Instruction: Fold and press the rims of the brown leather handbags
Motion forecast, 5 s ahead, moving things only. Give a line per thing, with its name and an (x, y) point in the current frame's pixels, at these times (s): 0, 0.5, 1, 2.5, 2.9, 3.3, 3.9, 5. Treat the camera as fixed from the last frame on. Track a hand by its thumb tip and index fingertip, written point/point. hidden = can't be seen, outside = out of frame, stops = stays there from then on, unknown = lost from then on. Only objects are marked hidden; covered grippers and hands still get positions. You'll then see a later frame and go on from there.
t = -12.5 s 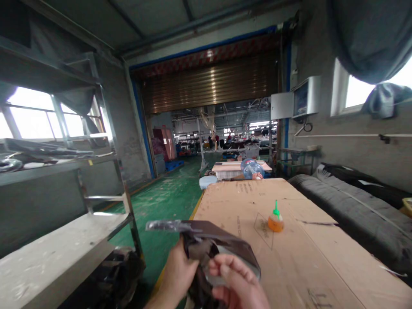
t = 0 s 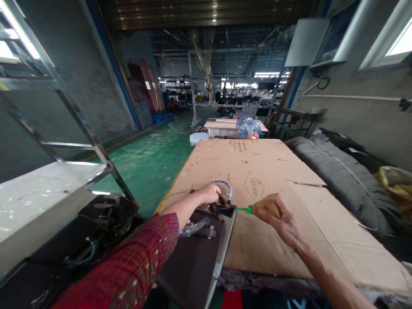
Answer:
glue bottle with green nozzle: (265, 209) (264, 210) (262, 213) (263, 226) (264, 229) (266, 235) (265, 246) (264, 260)
right hand: (260, 210)/(263, 207) (258, 210)/(260, 205) (257, 212)/(257, 207) (260, 226)/(260, 220) (261, 231)/(261, 224) (262, 236)/(263, 229) (262, 247)/(262, 237) (262, 264)/(260, 255)

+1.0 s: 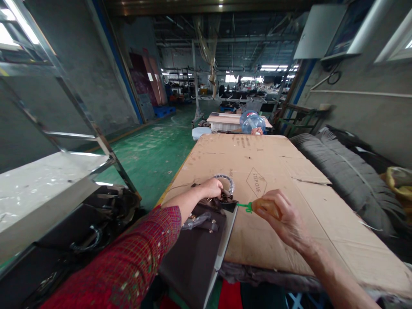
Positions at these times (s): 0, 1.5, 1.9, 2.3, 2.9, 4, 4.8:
glue bottle with green nozzle: (265, 209) (267, 222) (267, 225) (269, 231) (268, 242) (266, 255) (264, 267)
right hand: (260, 208)/(261, 203) (263, 222)/(264, 216) (264, 226)/(265, 219) (265, 232)/(266, 225) (264, 243)/(264, 233) (264, 260)/(262, 251) (261, 268)/(261, 257)

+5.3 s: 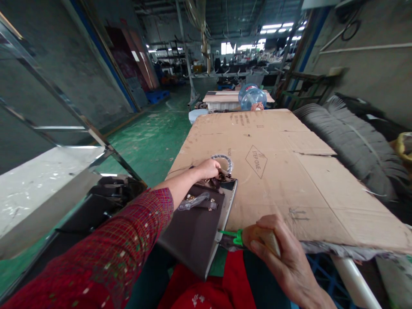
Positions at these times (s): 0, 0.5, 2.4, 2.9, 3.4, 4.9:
brown leather handbag: (198, 221) (198, 222) (204, 187) (174, 204) (187, 231) hidden
glue bottle with green nozzle: (259, 239) (260, 243) hidden hidden (308, 258) (282, 211)
left hand: (219, 179)/(222, 177) (218, 178)/(222, 176) (208, 187)/(210, 180) (178, 184)/(182, 176) (182, 178)/(195, 179) unknown

